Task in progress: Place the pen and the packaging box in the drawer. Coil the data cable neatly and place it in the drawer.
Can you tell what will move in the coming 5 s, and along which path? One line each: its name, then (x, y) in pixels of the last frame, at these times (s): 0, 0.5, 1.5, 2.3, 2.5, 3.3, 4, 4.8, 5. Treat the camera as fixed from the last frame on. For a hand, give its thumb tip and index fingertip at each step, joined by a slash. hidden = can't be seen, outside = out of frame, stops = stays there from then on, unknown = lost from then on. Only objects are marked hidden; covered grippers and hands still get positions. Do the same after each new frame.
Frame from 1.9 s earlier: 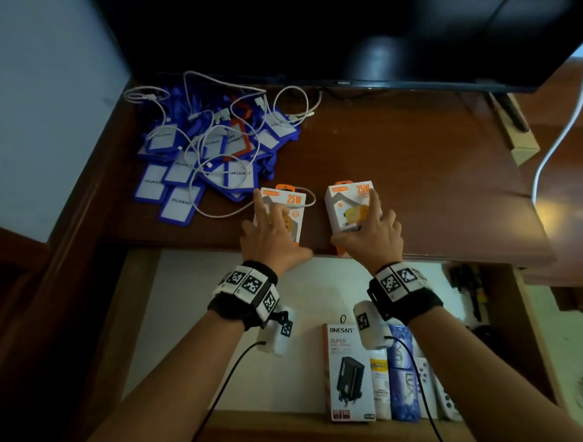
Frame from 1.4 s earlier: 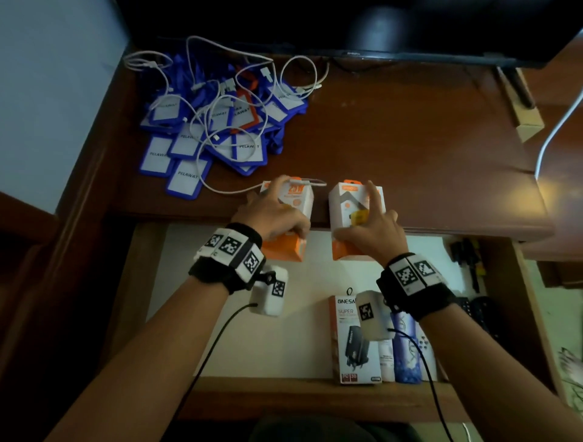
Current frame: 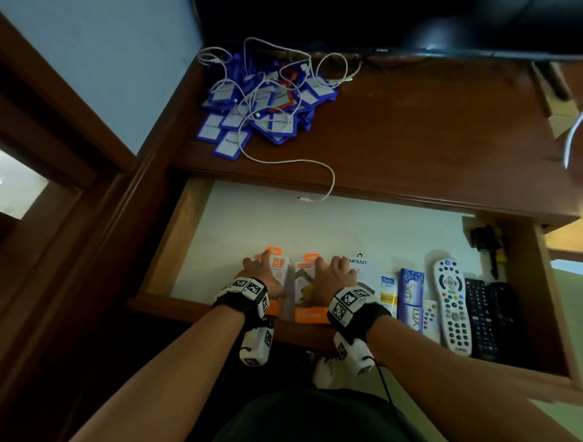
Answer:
orange and white charger box: (272, 281) (287, 286) stops
orange and white charger box: (311, 289) (322, 288) stops
white data cable: (255, 159) (255, 159) (255, 159) (255, 159) (289, 187) (279, 70) (282, 48) (282, 101) (289, 119)
left hand: (286, 298)/(273, 249) (297, 298)/(292, 256) (285, 261)/(275, 235) (259, 96)/(251, 77) (261, 96)/(261, 100) outside outside (242, 21)/(249, 48) (254, 38)/(252, 79)
right hand: (303, 290)/(321, 260) (350, 276)/(359, 259) (320, 249)/(323, 244) (315, 168)/(337, 149) (315, 167)/(337, 148) (286, 108)/(313, 71) (324, 28)/(332, 35) (260, 145)/(272, 114) (289, 132)/(294, 149)

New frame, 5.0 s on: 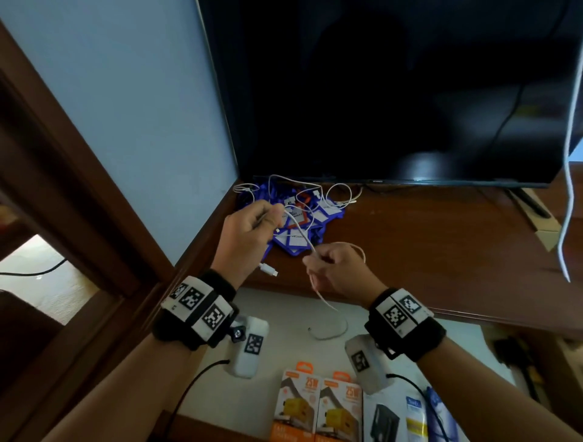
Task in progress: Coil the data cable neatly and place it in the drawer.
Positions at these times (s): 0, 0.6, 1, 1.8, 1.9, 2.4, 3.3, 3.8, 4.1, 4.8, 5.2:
white data cable: (304, 237) (252, 233) (195, 259) (197, 239) (197, 228) (183, 255) (194, 257) (202, 251) (182, 224) (170, 213) (185, 227)
left hand: (280, 206)/(277, 230) (195, 202)/(204, 219) (227, 225)/(236, 236) (223, 225)/(202, 244) (210, 219)/(194, 232) (212, 203)/(212, 229) (238, 229)/(219, 247) (239, 225)/(222, 244) (197, 207)/(188, 222) (183, 198)/(185, 208) (219, 211)/(233, 222)
right hand: (304, 259)/(308, 272) (326, 258)/(335, 261) (255, 262)/(252, 266) (275, 250)/(282, 257) (289, 257)/(293, 263) (248, 274)/(248, 280) (245, 246)/(246, 260) (253, 249)/(249, 251) (283, 257)/(289, 262) (261, 262)/(265, 267) (251, 253)/(247, 264)

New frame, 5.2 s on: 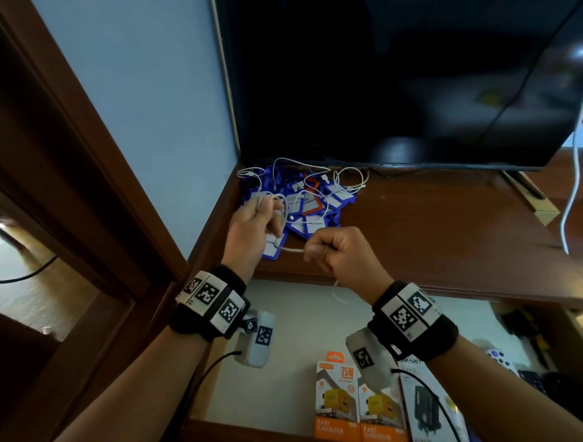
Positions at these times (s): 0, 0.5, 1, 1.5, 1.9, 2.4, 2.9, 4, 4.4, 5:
white data cable: (280, 219) (302, 246) (273, 212) (296, 235) (298, 262) (301, 262) (301, 259) (300, 261) (302, 262) (298, 256)
left hand: (265, 198)/(283, 210) (292, 217)/(302, 239) (248, 198)/(258, 207) (291, 216)/(304, 230) (305, 232)/(307, 258) (309, 234)/(306, 253) (302, 248)/(306, 230) (296, 248)/(302, 234) (298, 250)/(297, 232) (293, 247)/(290, 233)
right hand: (307, 245)/(308, 258) (318, 219)/(319, 232) (331, 248)/(336, 255) (305, 246)/(311, 253) (306, 239)/(320, 234) (304, 243)/(309, 255) (306, 242)/(309, 255) (313, 244)/(306, 254) (311, 262)/(310, 260) (309, 265)/(308, 254)

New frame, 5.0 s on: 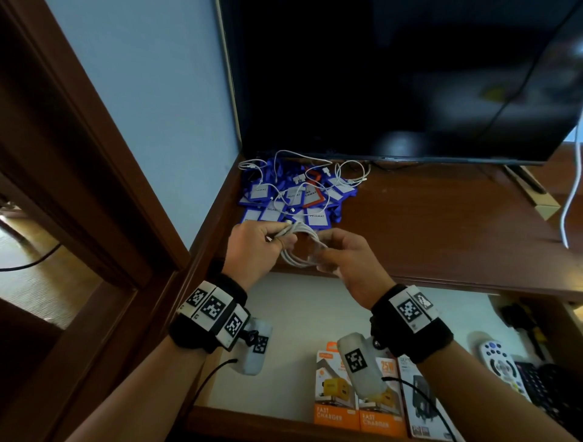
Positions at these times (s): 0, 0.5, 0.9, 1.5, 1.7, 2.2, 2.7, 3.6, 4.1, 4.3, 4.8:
white data cable: (300, 245) (290, 243) (301, 236) (307, 243) (308, 245) (312, 248) (315, 268) (253, 344) hidden hidden hidden
white data cable: (352, 172) (352, 172) (352, 172) (352, 172) (352, 172) (352, 172) (352, 172) (352, 172) (345, 173) (346, 173) (321, 211)
left hand: (295, 236)/(292, 223) (284, 235)/(279, 218) (291, 228)/(287, 216) (296, 238)/(299, 235) (294, 238)/(305, 236) (312, 237)/(314, 249) (307, 266)/(302, 257) (255, 330)/(254, 326) (242, 346)/(244, 348) (236, 345)/(236, 351) (250, 351)/(253, 339)
right hand: (310, 254)/(310, 244) (327, 249)/(326, 255) (322, 248)/(321, 256) (316, 249)/(311, 247) (318, 253)/(313, 253) (322, 249)/(315, 256) (327, 267)/(324, 275) (306, 211)/(305, 208) (301, 204)/(296, 197) (305, 196)/(303, 200) (324, 211)/(320, 208)

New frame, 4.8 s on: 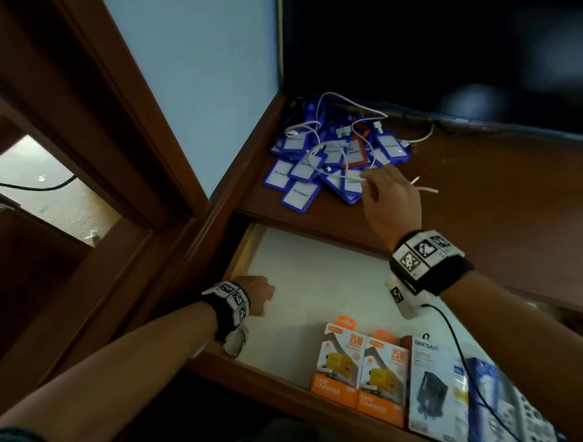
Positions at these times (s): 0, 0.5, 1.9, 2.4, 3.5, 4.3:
white data cable: (363, 178) (388, 201) (424, 237) (409, 245) (309, 263) (328, 296)
left hand: (260, 309)/(265, 298) (366, 190)/(370, 168) (435, 230)/(419, 247) (357, 276)/(345, 292) (295, 221)/(309, 237) (329, 259)/(316, 291)
right hand: (366, 180)/(363, 175) (419, 192)/(415, 193) (428, 258)/(431, 246) (483, 261)/(486, 270) (312, 287)/(319, 317) (305, 284)/(317, 287)

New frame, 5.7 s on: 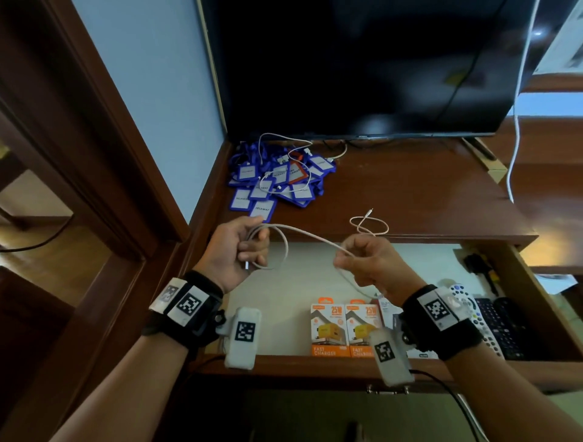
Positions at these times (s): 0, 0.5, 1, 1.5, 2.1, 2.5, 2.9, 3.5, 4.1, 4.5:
white data cable: (310, 235) (311, 208) (301, 209) (304, 191) (290, 209) (288, 201) (281, 220) (300, 222) (310, 225) (292, 214)
left hand: (263, 217)/(264, 236) (232, 200)/(233, 211) (226, 195)/(234, 204) (229, 217)/(235, 224) (192, 172)/(202, 179) (197, 171)/(204, 178) (210, 177)/(216, 168) (274, 194)/(277, 207) (271, 199)/(263, 218) (214, 172)/(212, 188)
right hand: (334, 263)/(343, 261) (348, 237)/(342, 228) (353, 227)/(352, 232) (357, 195)/(347, 178) (347, 249)/(340, 228) (324, 232)/(332, 236) (309, 255)/(310, 266) (313, 235)/(329, 250) (356, 220)/(351, 205) (346, 217)/(343, 215)

